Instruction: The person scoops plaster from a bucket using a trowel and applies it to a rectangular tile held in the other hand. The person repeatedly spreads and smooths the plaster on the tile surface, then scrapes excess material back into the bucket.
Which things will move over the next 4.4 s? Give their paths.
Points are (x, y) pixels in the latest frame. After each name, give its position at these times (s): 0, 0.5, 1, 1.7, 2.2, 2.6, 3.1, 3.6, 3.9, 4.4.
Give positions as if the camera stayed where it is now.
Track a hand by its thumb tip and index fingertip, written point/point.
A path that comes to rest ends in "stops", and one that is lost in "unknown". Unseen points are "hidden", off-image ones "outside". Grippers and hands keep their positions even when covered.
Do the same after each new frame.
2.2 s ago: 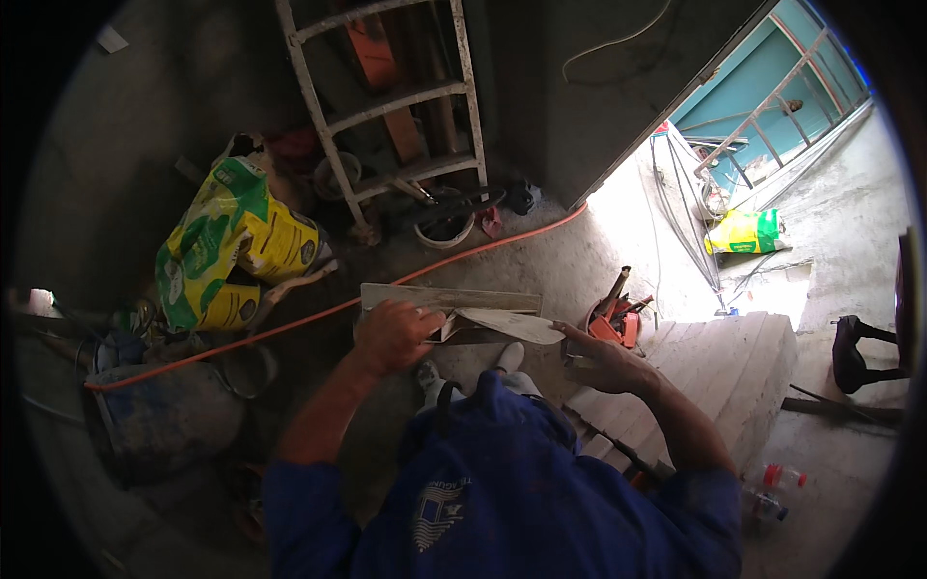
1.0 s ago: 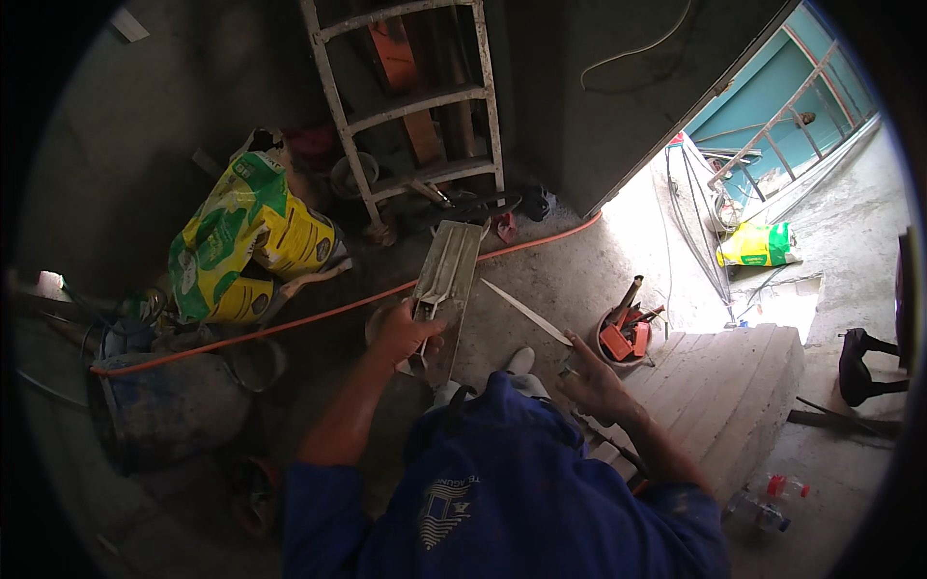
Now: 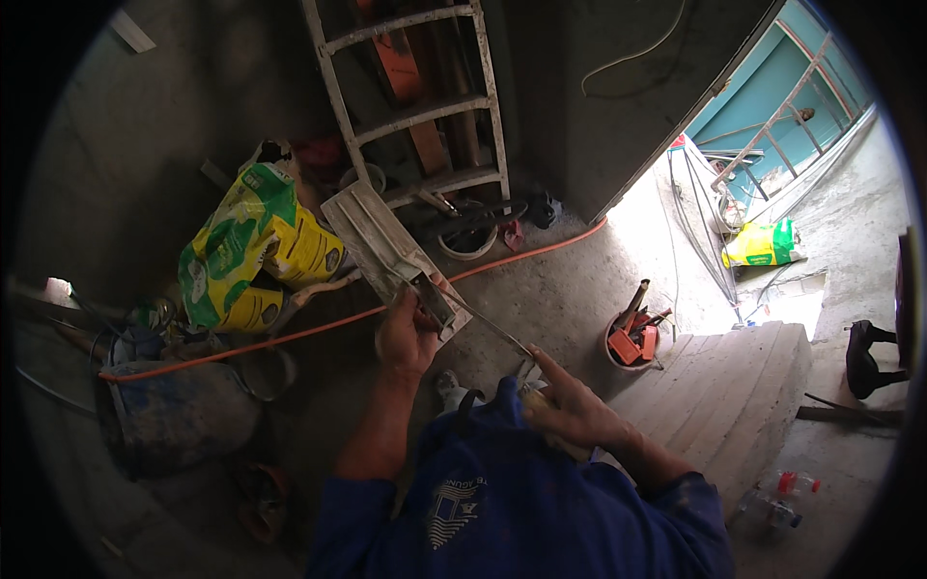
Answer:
rectangular plastering float: (394, 261) (363, 243) (339, 228) (335, 237) (330, 245) (336, 251) (347, 227) (344, 233) (346, 234) (354, 247)
pointed trowel with wooden handle: (501, 333) (507, 326) (496, 332) (486, 324) (472, 329) (476, 306) (482, 313) (466, 319) (465, 321) (519, 301)
left hand: (405, 288)/(425, 272) (383, 277)/(397, 254) (374, 274)/(384, 249) (359, 259)/(389, 255) (357, 254)/(376, 235) (350, 244)/(373, 233) (358, 237)/(391, 222) (356, 241)/(391, 227) (357, 242)/(394, 231) (327, 252)/(357, 249)
right hand: (529, 413)/(534, 349) (534, 410)/(542, 340) (532, 416)/(534, 350) (520, 405)/(512, 346) (508, 405)/(508, 341) (496, 388)/(507, 323) (519, 394)/(523, 320) (515, 389)/(509, 327) (516, 390)/(511, 325) (536, 396)/(549, 319)

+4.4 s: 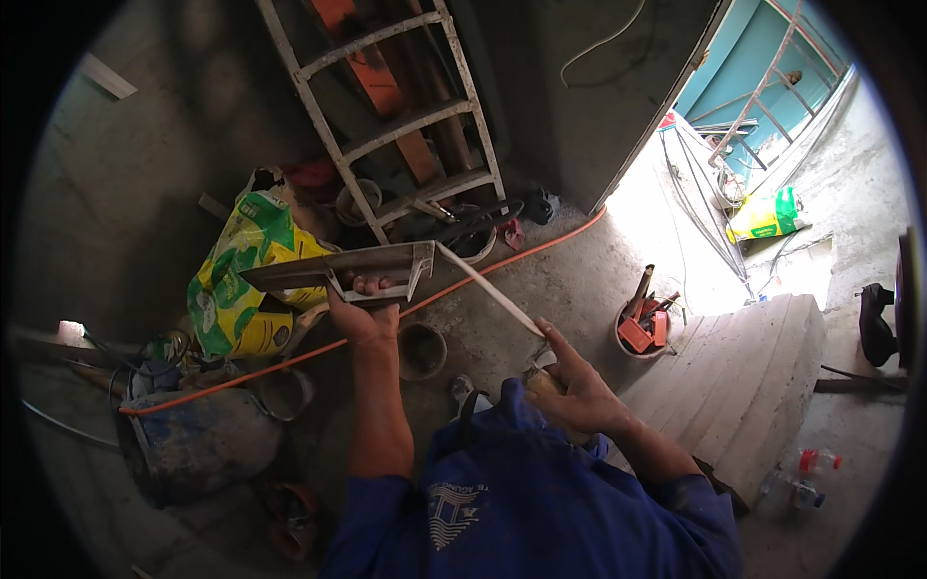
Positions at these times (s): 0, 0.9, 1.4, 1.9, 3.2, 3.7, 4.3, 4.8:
rectangular plastering float: (345, 268) (370, 268) (412, 295) (420, 309) (395, 288) (429, 289) (445, 287) (499, 327)
pointed trowel with wooden handle: (507, 304) (460, 348) (435, 299) (468, 235) (486, 265) (473, 306) (506, 287) (495, 279)
left hand: (320, 275)/(348, 269) (352, 277)/(378, 257) (397, 296)/(427, 280) (405, 301)/(435, 285) (397, 289)/(423, 273) (419, 301)/(441, 284) (448, 310)/(436, 294) (477, 324)/(493, 324)
right hand: (532, 397)/(540, 319) (510, 396)/(505, 326) (503, 356)/(484, 286) (513, 328)/(501, 254) (536, 333)/(505, 313) (498, 322)/(499, 343) (516, 343)/(513, 334) (505, 341)/(511, 322)

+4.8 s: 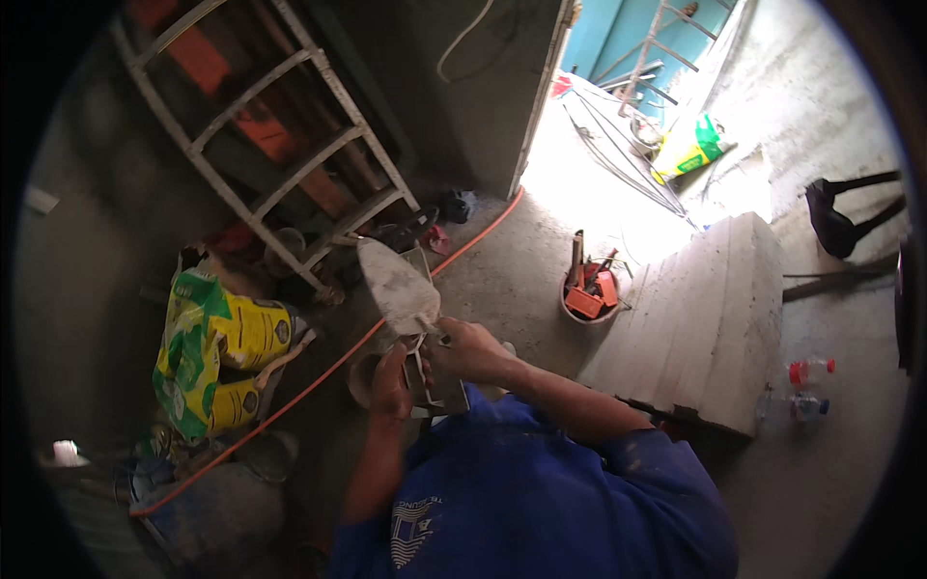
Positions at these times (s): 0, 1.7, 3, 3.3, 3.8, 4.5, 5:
rectangular plastering float: (424, 340) (519, 330) (542, 306) (550, 288) (561, 281) (557, 281) (552, 275)
pointed trowel with wooden handle: (406, 297) (414, 330) (492, 306) (492, 305) (485, 279) (479, 253) (487, 289)
left hand: (401, 344)/(419, 339) (431, 375)/(419, 368) (455, 360)/(456, 329) (457, 355)/(456, 328) (460, 337)/(450, 310) (460, 320)/(454, 290) (449, 331)/(448, 308)
right hand: (431, 353)/(435, 333) (519, 359)/(522, 354) (555, 337)/(563, 322) (563, 332)/(569, 316) (562, 334)/(573, 322) (562, 331)/(572, 316) (565, 316)/(574, 301)

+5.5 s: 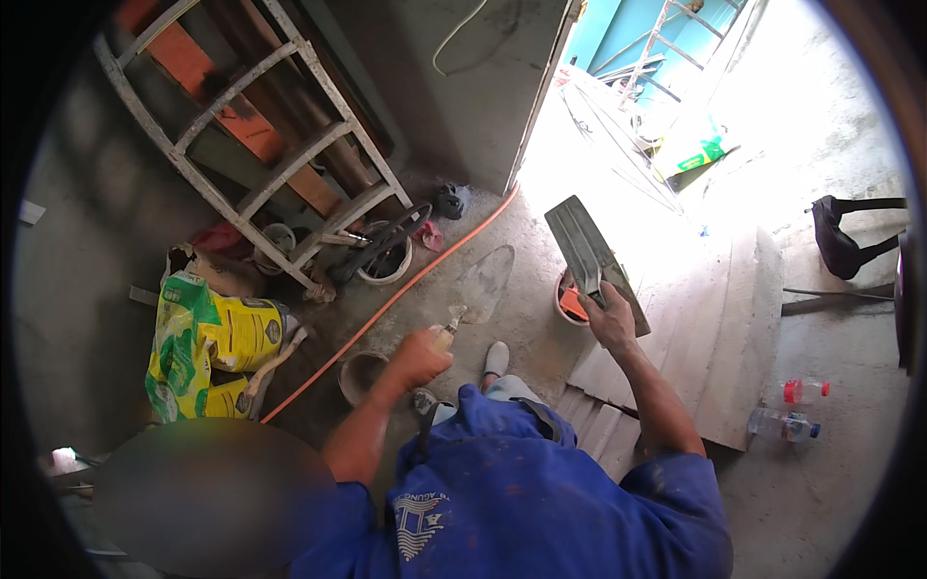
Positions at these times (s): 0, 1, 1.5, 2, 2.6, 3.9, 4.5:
rectangular plastering float: (595, 266) (542, 294) (531, 298) (537, 275) (541, 295) (507, 278) (513, 289)
pointed trowel with wooden handle: (482, 292) (462, 262) (488, 276) (465, 267) (441, 261) (461, 298) (439, 292)
left hand: (448, 353)/(438, 326) (442, 332)/(435, 308) (437, 340)/(441, 318) (440, 329)/(434, 308) (434, 316)/(429, 310) (429, 339)/(442, 363) (416, 339)/(431, 363)
right hand: (577, 303)/(586, 292) (546, 350)/(556, 333) (550, 334)/(555, 316) (539, 332)/(551, 317) (534, 348)/(542, 328) (502, 327)/(507, 312) (525, 333)/(527, 324)

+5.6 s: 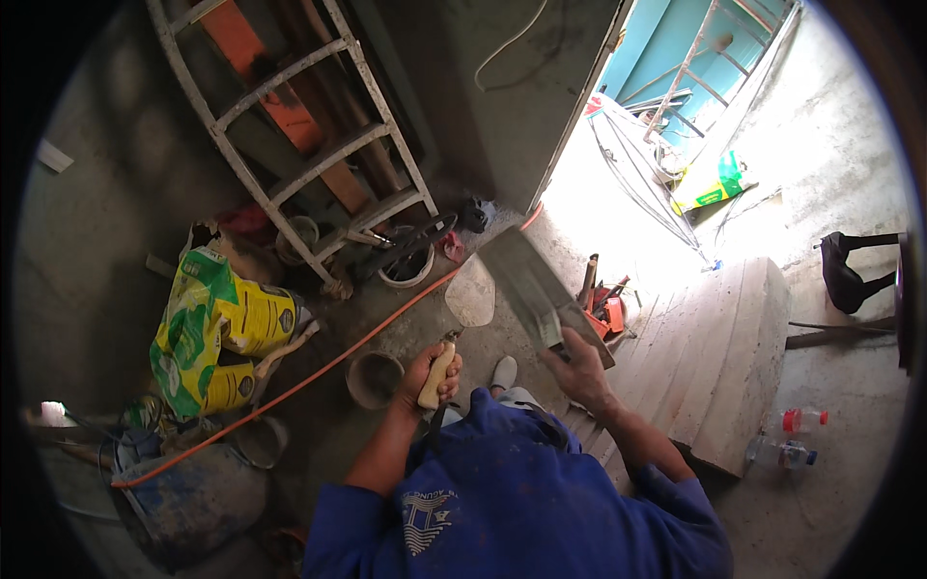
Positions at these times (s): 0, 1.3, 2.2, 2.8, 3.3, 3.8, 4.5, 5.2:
rectangular plastering float: (542, 297) (521, 299) (484, 333) (576, 323) (532, 338) (532, 347) (638, 238) (631, 220)
pointed trowel with wooden handle: (469, 300) (476, 315) (476, 282) (489, 295) (455, 277) (463, 272) (494, 273) (506, 273)
left hand: (439, 341)/(449, 369) (442, 356)/(448, 382) (451, 327)/(455, 344) (488, 348)/(478, 328) (463, 342)/(446, 322) (463, 342)/(448, 318) (491, 354)/(480, 336) (502, 359)/(489, 338)
right hand: (538, 357)/(546, 341) (524, 336)/(523, 335) (482, 365)/(481, 349) (549, 362)/(551, 361) (521, 383)/(538, 373) (522, 391)/(542, 383) (577, 280)/(578, 279) (570, 269)/(570, 274)

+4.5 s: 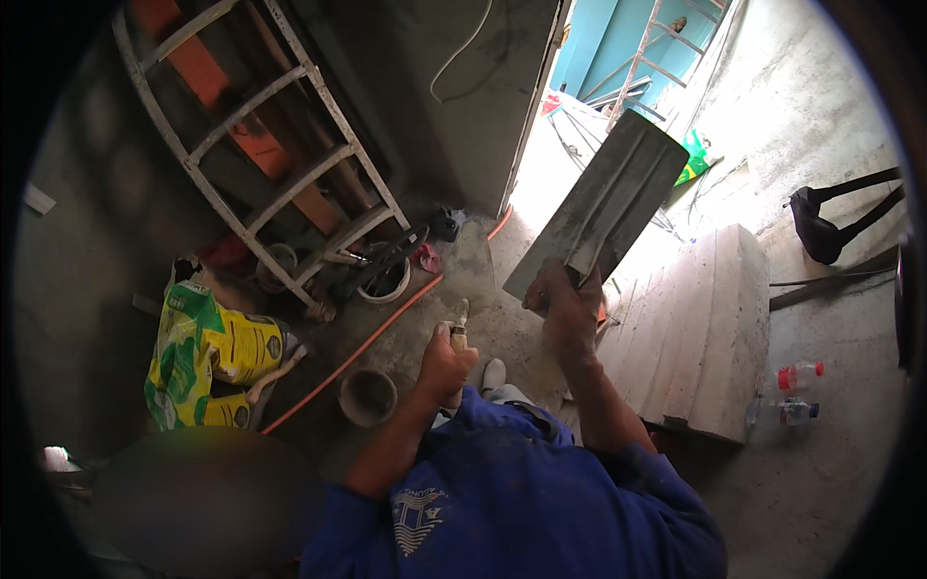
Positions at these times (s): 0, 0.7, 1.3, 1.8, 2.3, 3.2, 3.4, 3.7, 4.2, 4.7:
rectangular plastering float: (597, 217) (587, 200) (545, 230) (599, 182) (544, 230) (553, 267) (537, 275) (470, 292) (375, 342) (326, 332)
pointed trowel with wooden handle: (468, 272) (478, 271) (474, 263) (471, 267) (465, 270) (458, 281) (447, 293) (383, 332) (319, 426) (265, 441)
left hand: (473, 350)/(461, 334) (483, 354)/(470, 335) (481, 347)/(467, 328) (483, 348)/(469, 330) (476, 348)/(461, 333) (476, 349)/(459, 330) (470, 352)/(453, 336) (418, 371)/(406, 363) (351, 432)/(348, 429) (289, 440)/(289, 442)
right hand: (543, 265)/(545, 265) (534, 255)/(536, 261) (511, 269)/(512, 271) (528, 251)/(528, 255) (521, 266)/(520, 272) (532, 306)/(533, 305) (525, 315)/(527, 314) (472, 330)/(478, 331) (390, 376)/(399, 373) (345, 363)/(354, 360)

